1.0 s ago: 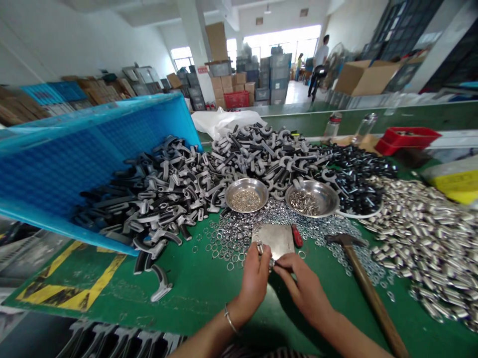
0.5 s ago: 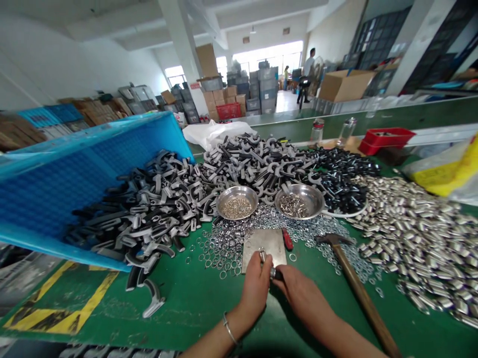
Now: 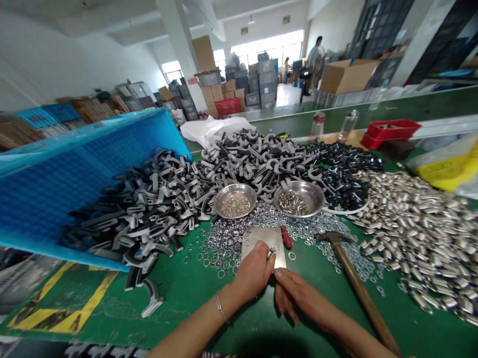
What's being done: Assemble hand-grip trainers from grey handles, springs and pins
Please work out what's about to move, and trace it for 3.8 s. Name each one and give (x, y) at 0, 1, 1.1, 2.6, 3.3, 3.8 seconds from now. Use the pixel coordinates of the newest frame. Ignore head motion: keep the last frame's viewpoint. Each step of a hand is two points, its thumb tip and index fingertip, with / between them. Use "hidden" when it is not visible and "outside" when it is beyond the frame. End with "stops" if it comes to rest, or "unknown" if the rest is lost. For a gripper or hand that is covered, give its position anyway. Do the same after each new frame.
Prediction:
wooden-handled claw hammer: (354, 278) (350, 260) (344, 260) (294, 253) (322, 260) (322, 260)
grey grip handle with spring: (270, 263) (258, 249) (258, 249) (254, 249) (254, 243) (268, 291)
grey and black grip handle: hidden hidden hidden hidden (196, 176) (247, 284)
left hand: (272, 253)/(271, 256) (288, 201)/(289, 202) (284, 209)/(282, 208) (258, 253)/(246, 221) (203, 186)/(202, 181) (245, 263)/(254, 271)
right hand: (275, 272)/(271, 286) (343, 260)/(342, 252) (339, 266)/(338, 254) (287, 250)/(276, 236) (264, 234)/(264, 234) (260, 266)/(269, 276)

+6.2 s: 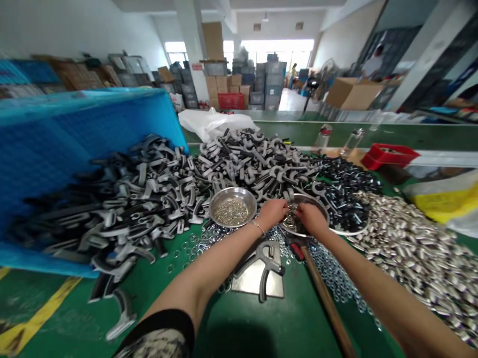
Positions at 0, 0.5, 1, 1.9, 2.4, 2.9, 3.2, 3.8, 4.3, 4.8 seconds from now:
wooden-handled claw hammer: (321, 288) (321, 288) (321, 288) (321, 288) (322, 277) (309, 276) (310, 283) (294, 289) (320, 298) (318, 296)
grey grip handle with spring: (267, 273) (266, 275) (265, 275) (269, 276) (269, 280) (267, 281) (268, 281) (272, 284) (269, 273) (269, 283)
grey and black grip handle: (250, 260) (251, 262) (251, 261) (253, 283) (251, 283) (252, 277) (253, 274) (254, 267) (253, 268) (252, 290)
left hand: (287, 210)/(286, 211) (263, 242)/(264, 244) (264, 243)/(264, 246) (257, 259)/(257, 264) (264, 278)/(265, 270) (260, 282)/(266, 265) (264, 284)/(266, 266) (262, 280)/(253, 243) (262, 275)/(256, 247) (255, 278)/(253, 257)
right hand: (294, 210)/(295, 210) (278, 245)/(277, 249) (272, 245)/(274, 247) (279, 288)/(278, 279) (317, 286)/(317, 277) (317, 297)/(301, 269) (312, 300)/(300, 272) (308, 306)/(289, 277) (326, 314)/(318, 285) (295, 250)/(299, 250)

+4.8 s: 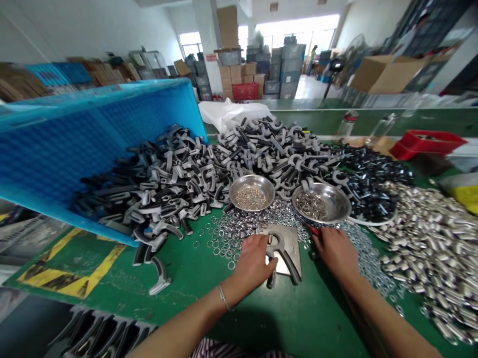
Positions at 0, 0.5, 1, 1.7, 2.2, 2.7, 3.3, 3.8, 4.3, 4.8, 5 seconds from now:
red-handled pick tool: (313, 231) (310, 224) (294, 229) (294, 210) (292, 239) (306, 210) hidden hidden (296, 222) stops
grey and black grip handle: (272, 266) (269, 264) (269, 255) (269, 254) (268, 256) (270, 255) (268, 260) (268, 260) (269, 264) stops
left hand: (275, 256)/(272, 238) (281, 237)/(285, 235) (278, 261)/(271, 245) (276, 260)/(271, 244) (276, 259)/(270, 245) (278, 260)/(270, 244) (243, 197)/(243, 200) (262, 217)/(263, 219) (276, 246)/(272, 247) (272, 254)/(276, 246) (269, 262)/(276, 249)
right hand: (314, 234)/(318, 235) (301, 228)/(297, 225) (286, 229)/(286, 236) (290, 209)/(285, 221) (281, 240)/(283, 241) (301, 210)/(296, 218) (256, 201)/(258, 202) (254, 197)/(253, 197) (282, 245)/(282, 248) (281, 250)/(277, 250) (289, 261)/(274, 251)

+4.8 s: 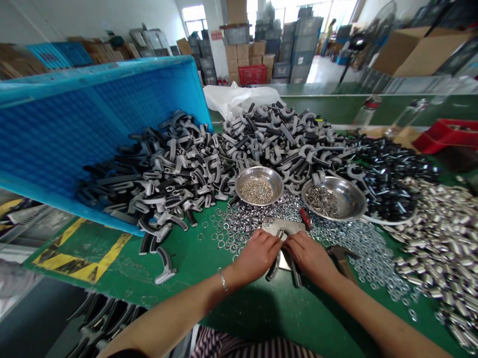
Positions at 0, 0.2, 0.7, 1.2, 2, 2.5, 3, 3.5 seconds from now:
wooden-handled claw hammer: (346, 271) (346, 271) (346, 271) (351, 282) (310, 260) (331, 261) (335, 266) (335, 267)
left hand: (279, 252)/(283, 243) (276, 259)/(284, 246) (278, 259)/(285, 245) (273, 256)/(284, 244) (251, 191)/(253, 193) (287, 216)/(290, 215) (288, 223)/(287, 227) (288, 225)/(287, 229)
right hand: (288, 248)/(285, 247) (297, 260)/(281, 248) (307, 266)/(283, 250) (355, 297)/(353, 283) (319, 272)/(322, 284) (331, 269)/(325, 281) (326, 271)/(323, 282) (325, 271)/(325, 285)

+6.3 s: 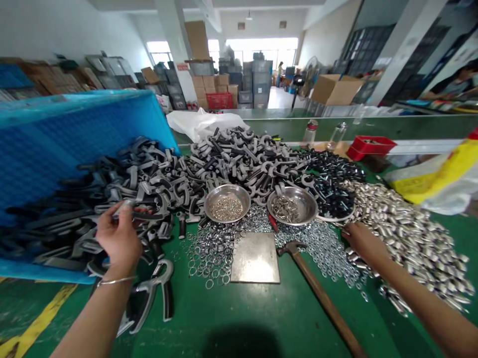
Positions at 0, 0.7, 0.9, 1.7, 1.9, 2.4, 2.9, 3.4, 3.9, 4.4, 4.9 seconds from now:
grey and black grip handle: (128, 211) (264, 233) (257, 231) (234, 254) (235, 271) (239, 289) (243, 269) (242, 272) (247, 320) (166, 305) (239, 276)
silver metal spring piece: hidden (302, 266) (294, 264) (258, 264) (250, 272) (260, 283) (267, 273) (265, 274) (254, 286) (162, 287) (231, 263)
left hand: (133, 207)/(126, 203) (261, 227)/(264, 230) (252, 234)/(260, 231) (244, 256)/(247, 248) (248, 273)/(250, 270) (254, 288)/(257, 284) (243, 279)/(245, 259) (245, 279)/(241, 263) (256, 336)/(262, 312) (173, 284)/(177, 293) (238, 264)/(242, 265)
right hand: (345, 233)/(345, 233) (306, 265)/(299, 263) (296, 264)/(292, 260) (262, 259)/(262, 260) (252, 269)/(256, 271) (262, 279)/(255, 279) (265, 274)/(267, 269) (262, 274)/(265, 269) (251, 284)/(250, 285) (208, 282)/(208, 286) (248, 270)/(244, 278)

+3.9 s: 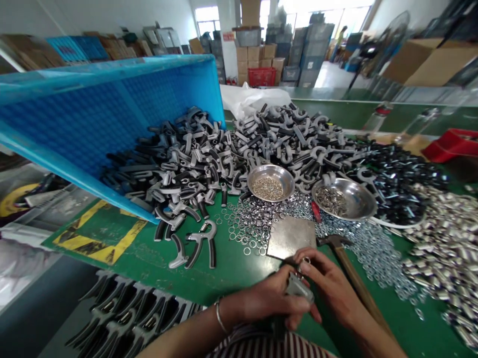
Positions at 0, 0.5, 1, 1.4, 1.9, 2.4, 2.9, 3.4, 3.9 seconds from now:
grey and black grip handle: (297, 290) (221, 255) (288, 250) (298, 261) (314, 253) (311, 249) (306, 249) (301, 254) (292, 256)
silver metal spring piece: (303, 264) (218, 240) (281, 237) (288, 243) (307, 230) (303, 223) (298, 233) (296, 238) (294, 247)
small black adjusting screw: hidden hidden hidden hidden hidden (427, 209) (320, 255) (318, 261) (305, 265)
left hand: (311, 306)/(310, 288) (228, 240)/(229, 249) (290, 240)/(290, 242) (302, 247)/(302, 249) (323, 235)/(316, 245) (317, 226)/(313, 235) (310, 236)/(308, 243) (307, 243)/(303, 248) (303, 253)/(298, 255)
right hand: (301, 261)/(297, 262) (252, 248)/(251, 252) (300, 248)/(291, 253) (303, 273)/(296, 256) (419, 222)/(415, 221) (427, 209)/(424, 210) (324, 261)/(315, 257) (322, 272)/(316, 260) (310, 254)/(299, 294)

